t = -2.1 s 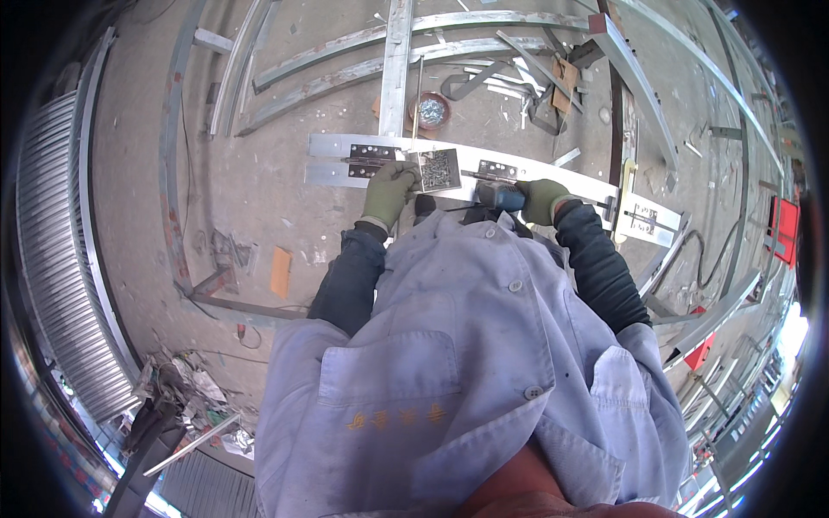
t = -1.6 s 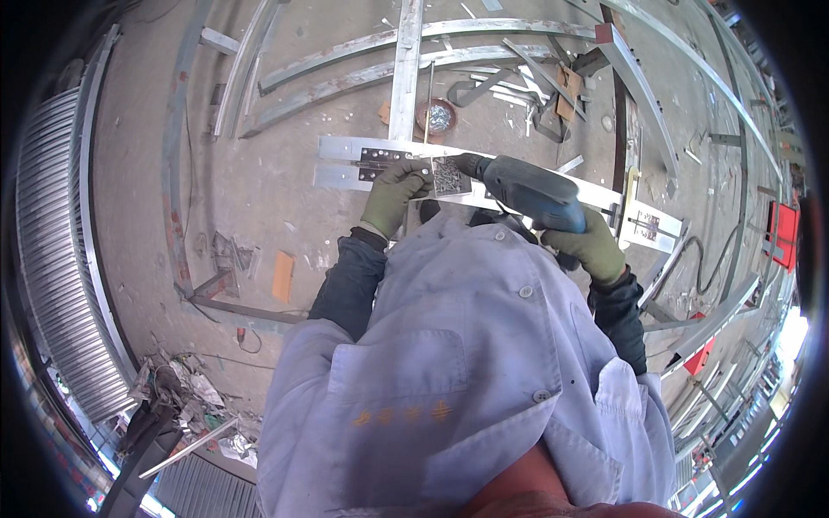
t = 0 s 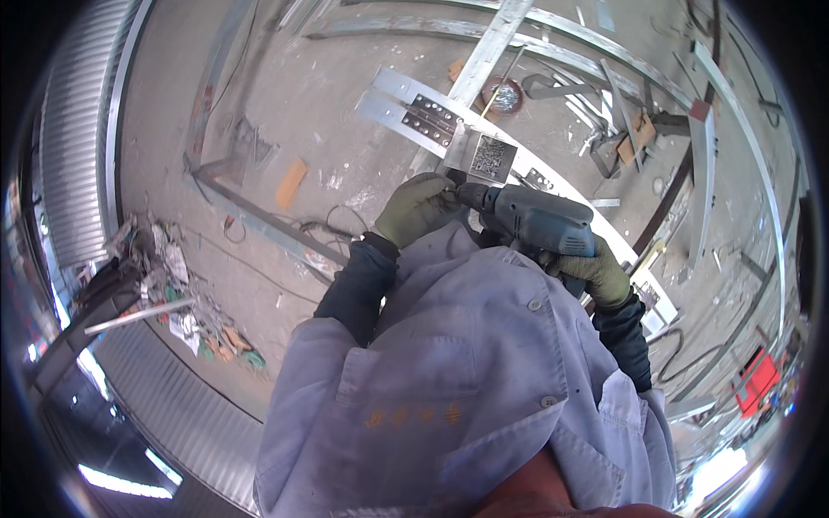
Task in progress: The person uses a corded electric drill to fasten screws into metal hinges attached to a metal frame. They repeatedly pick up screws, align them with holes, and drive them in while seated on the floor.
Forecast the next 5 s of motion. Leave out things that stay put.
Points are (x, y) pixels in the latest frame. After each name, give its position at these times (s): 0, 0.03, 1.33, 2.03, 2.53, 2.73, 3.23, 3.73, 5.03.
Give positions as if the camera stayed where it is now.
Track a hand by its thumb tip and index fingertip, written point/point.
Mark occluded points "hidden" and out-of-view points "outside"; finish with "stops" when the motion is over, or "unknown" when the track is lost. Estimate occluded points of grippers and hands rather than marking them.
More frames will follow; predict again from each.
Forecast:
gray and blue corded electric drill: (534, 219) (533, 215) (561, 165) (511, 162) (483, 172) (482, 173) (480, 172) (480, 170) (437, 151)
small square box of screws: (482, 155) (482, 155) (465, 144) (372, 90) stops
left hand: (444, 187)/(454, 184) (442, 190)/(452, 188) (444, 156)/(441, 154) (387, 117)/(390, 132) (456, 161)/(461, 166) (458, 158)/(461, 166) (455, 163)/(461, 165) (454, 163)/(461, 165) (450, 144)/(449, 147)
right hand: (558, 268)/(549, 241) (557, 265)/(547, 238) (574, 214)/(558, 201) (518, 202)/(516, 190) (490, 204)/(500, 170) (487, 207)/(499, 167) (486, 205)/(497, 165) (486, 203)/(498, 164) (446, 193)/(465, 154)

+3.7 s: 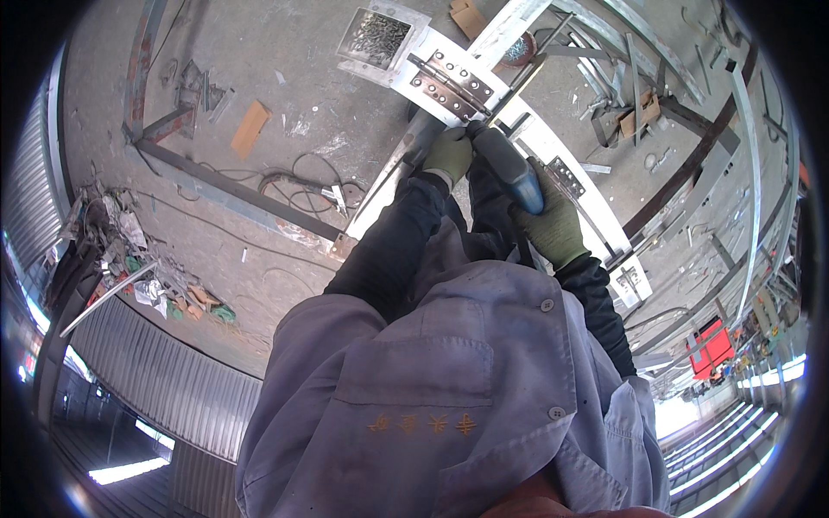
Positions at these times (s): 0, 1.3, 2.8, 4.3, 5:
gray and blue corded electric drill: (510, 166) (468, 141) (485, 146) stops
left hand: (469, 137)/(474, 137) (491, 142)/(486, 140) (493, 139)/(492, 145) (500, 143)/(495, 143) (499, 147)/(494, 147)
right hand: (515, 209)/(532, 160) (478, 203)/(502, 150) (503, 201)/(505, 143) stops

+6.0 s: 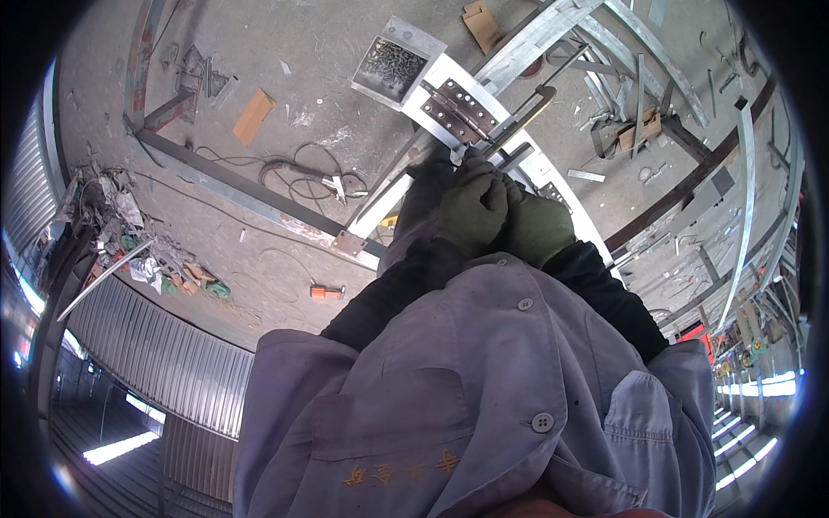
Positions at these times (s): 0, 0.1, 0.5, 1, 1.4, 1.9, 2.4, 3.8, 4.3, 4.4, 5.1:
gray and blue corded electric drill: (486, 179) (486, 179) (485, 175) (483, 169) (496, 186) (485, 182) (486, 188) (483, 177) (484, 175) (484, 175) (507, 197)
left hand: (499, 183)/(496, 180) (498, 182)/(495, 180) (495, 176)/(494, 174) (501, 171)/(498, 169) (481, 157)/(478, 158) (403, 66)/(403, 63) (409, 57)/(405, 55) (388, 83)/(377, 77) (379, 85)/(376, 70) (376, 86)/(374, 75) (381, 120)/(382, 122)
right hand: (502, 232)/(508, 175) (501, 228)/(508, 172) (500, 227)/(506, 171) (506, 221)/(511, 168) (516, 208)/(509, 161) (515, 210)/(507, 162) (510, 217)/(506, 169) (505, 206)/(505, 166) (510, 202)/(508, 167) (509, 199)/(505, 162) (519, 249)/(524, 212)

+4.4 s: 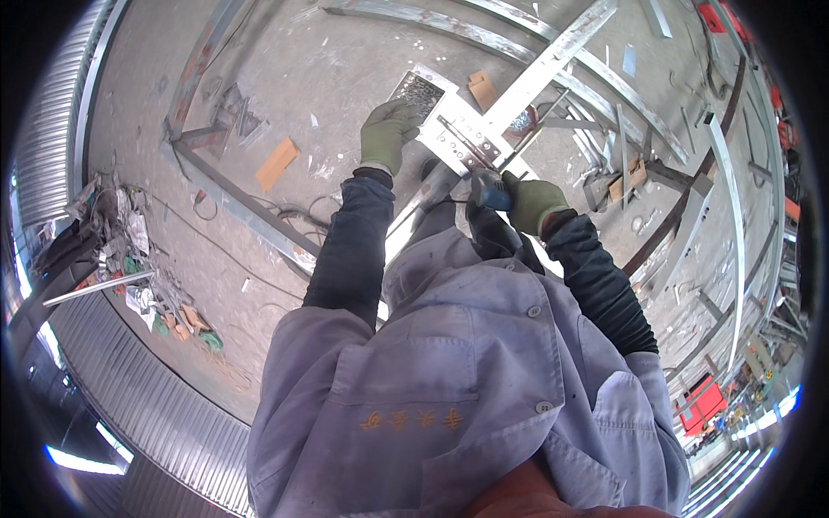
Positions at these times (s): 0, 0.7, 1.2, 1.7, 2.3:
gray and blue corded electric drill: (490, 192) (511, 189) (525, 195) stops
left hand: (404, 108)/(402, 103) (405, 136)/(405, 141) (420, 137)/(429, 148) (423, 132)/(444, 142) (425, 132)/(445, 142)
right hand: (513, 210)/(507, 181) (527, 233)/(527, 206) (534, 252)/(528, 233) stops

